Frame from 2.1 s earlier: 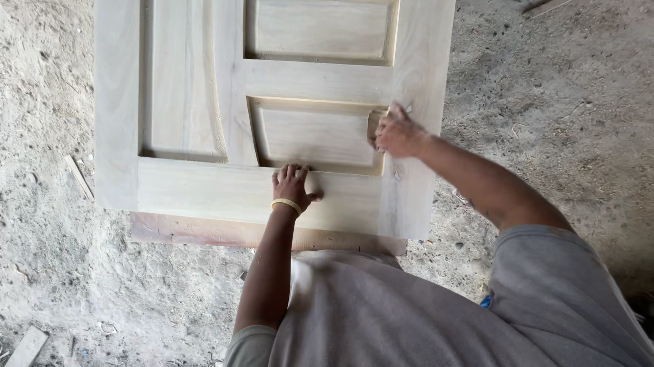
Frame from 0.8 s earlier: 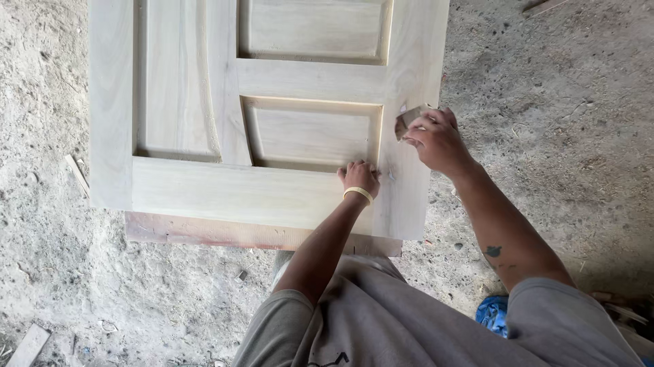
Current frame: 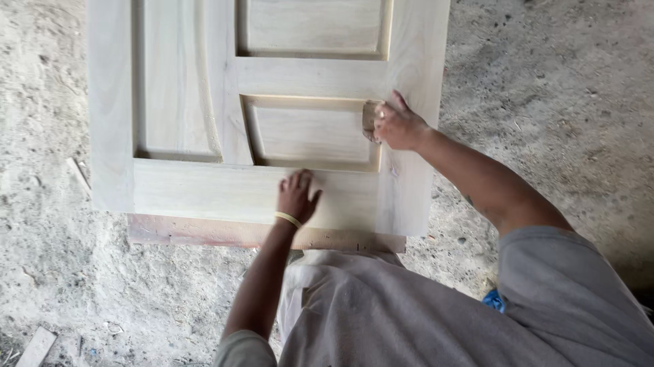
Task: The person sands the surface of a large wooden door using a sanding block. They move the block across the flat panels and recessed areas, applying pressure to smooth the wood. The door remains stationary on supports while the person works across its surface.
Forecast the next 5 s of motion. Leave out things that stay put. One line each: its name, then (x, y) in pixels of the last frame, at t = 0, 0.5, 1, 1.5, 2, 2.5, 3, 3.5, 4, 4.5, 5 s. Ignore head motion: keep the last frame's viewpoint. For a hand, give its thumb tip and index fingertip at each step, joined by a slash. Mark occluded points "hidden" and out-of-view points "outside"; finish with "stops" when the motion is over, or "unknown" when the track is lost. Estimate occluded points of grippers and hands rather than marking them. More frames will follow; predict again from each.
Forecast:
small folded sandpaper block: (372, 120) (375, 148) (371, 148) (380, 169) (390, 144) (388, 131) (385, 136) (260, 122) (257, 111) (349, 127) (312, 123)
left hand: (320, 188)/(309, 171) (312, 179)/(289, 157) (286, 183)/(275, 169) (256, 172)/(251, 149) (256, 173)/(251, 145) (260, 170)/(255, 141) (276, 178)/(283, 163) (211, 152)/(200, 129) stops
right hand: (384, 140)/(384, 148) (380, 156)/(378, 159) (369, 155)/(375, 153) (359, 180)/(367, 167) (373, 151)/(382, 140) (371, 149)/(380, 137) (369, 148)/(381, 139) (252, 133)/(257, 118) (245, 130)/(253, 110) (326, 127)/(344, 115) (295, 131)/(310, 114)

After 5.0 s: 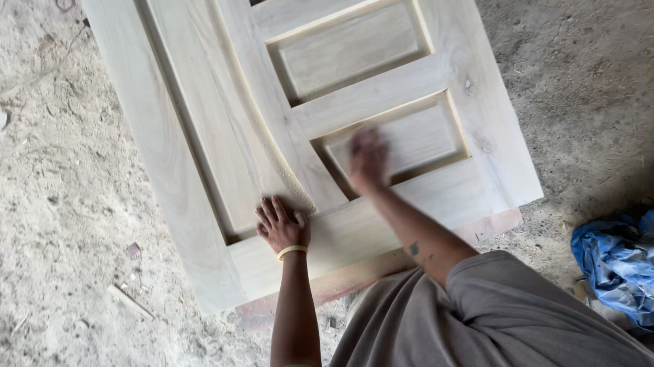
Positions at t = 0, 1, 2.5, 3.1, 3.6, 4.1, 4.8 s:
small folded sandpaper block: (368, 141) (329, 159) (418, 159) (439, 145) (363, 175) (360, 175) (378, 172)
left hand: (295, 216)/(270, 199) (295, 215)/(270, 198) (327, 226)/(300, 206) (341, 225)/(306, 206) (364, 218)/(313, 216) (367, 214)/(316, 211) (368, 218)/(320, 216)
right hand: (355, 156)/(361, 134) (337, 166)/(327, 155) (423, 175)/(432, 158) (451, 161)/(431, 145) (366, 195)/(350, 182) (371, 191)/(353, 183) (383, 188)/(367, 178)

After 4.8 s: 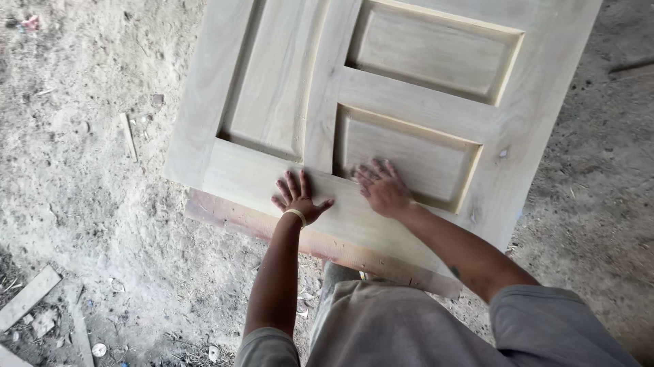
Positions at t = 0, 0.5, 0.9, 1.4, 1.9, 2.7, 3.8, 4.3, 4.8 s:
small folded sandpaper block: (371, 174) (362, 166) (360, 158) (364, 134) (361, 126) (436, 201) (470, 192) (379, 133) (414, 138)
left hand: (333, 202)/(300, 171) (331, 207)/(307, 171) (303, 156)/(299, 128) (304, 156)/(301, 129) (305, 160)/(301, 132) (354, 155)/(353, 137) (397, 192)/(396, 189) (320, 127)/(314, 97) (322, 127)/(315, 97)
right hand: (363, 190)/(359, 173) (352, 177)/(356, 163) (340, 150)/(350, 137) (343, 131)/(353, 119) (344, 134)/(354, 122) (420, 214)/(426, 196) (460, 192)/(470, 185) (372, 141)/(376, 129) (404, 153)/(402, 136)

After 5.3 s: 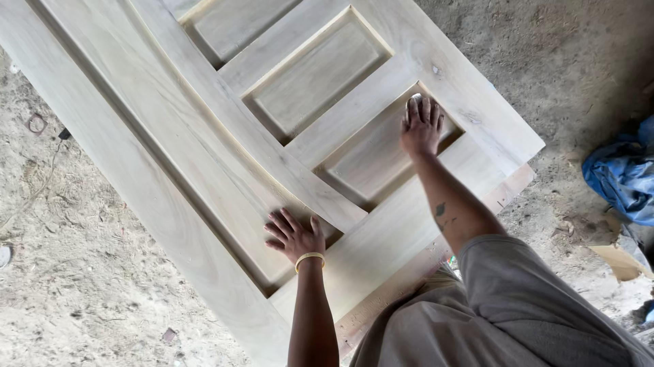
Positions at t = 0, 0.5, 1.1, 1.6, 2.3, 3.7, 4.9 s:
small folded sandpaper block: (419, 105) (358, 151) (377, 154) (414, 157) (409, 155) (339, 174) (366, 171)
left hand: (316, 223)/(282, 216) (317, 226)/(283, 221) (318, 224)/(285, 218) (338, 222)/(316, 216) (393, 207)/(388, 204) (324, 271)/(294, 273) (335, 252)/(306, 257)
right hand: (391, 132)/(395, 115) (366, 154)/(369, 134) (376, 165)/(371, 155) (411, 171)/(411, 174) (414, 178)/(399, 169) (351, 189)/(346, 181) (359, 181)/(349, 164)

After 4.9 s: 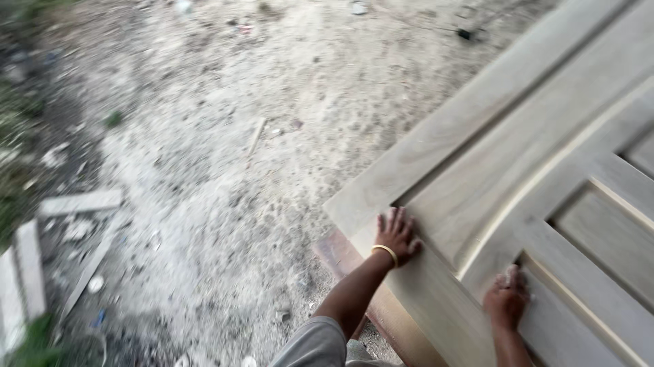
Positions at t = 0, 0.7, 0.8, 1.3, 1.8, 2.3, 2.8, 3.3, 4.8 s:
small folded sandpaper block: (514, 279) (486, 271) (482, 270) (464, 265) (462, 268) (460, 279) (466, 273) (453, 315) outside
left hand: (422, 243)/(413, 215) (483, 330)/(467, 278) (473, 334)/(457, 281) (396, 301)/(377, 254) (383, 295)/(367, 252) (404, 239)/(400, 214) (411, 236)/(417, 204) (416, 236)/(424, 206) outside
right hand: (501, 271)/(518, 261) (523, 256)/(535, 248) (524, 258)/(535, 250) (450, 258)/(462, 247) (444, 262)/(457, 253) (447, 269)/(458, 258) (448, 265)/(461, 255) (446, 312)/(450, 302) outside

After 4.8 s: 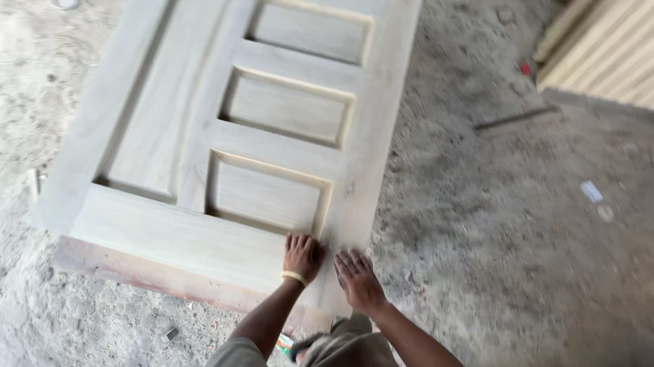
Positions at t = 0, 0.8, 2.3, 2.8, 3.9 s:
small folded sandpaper block: (349, 263) (377, 130) (360, 116) (362, 120) (312, 95)
left hand: (324, 244)/(316, 241) (355, 205)/(351, 205) (353, 143)/(335, 152) (353, 143)/(334, 150) (359, 121)/(338, 131)
right hand: (346, 275)/(339, 254) (371, 143)/(360, 132) (353, 134)/(337, 126) (362, 132)/(343, 127) (316, 105)/(302, 107)

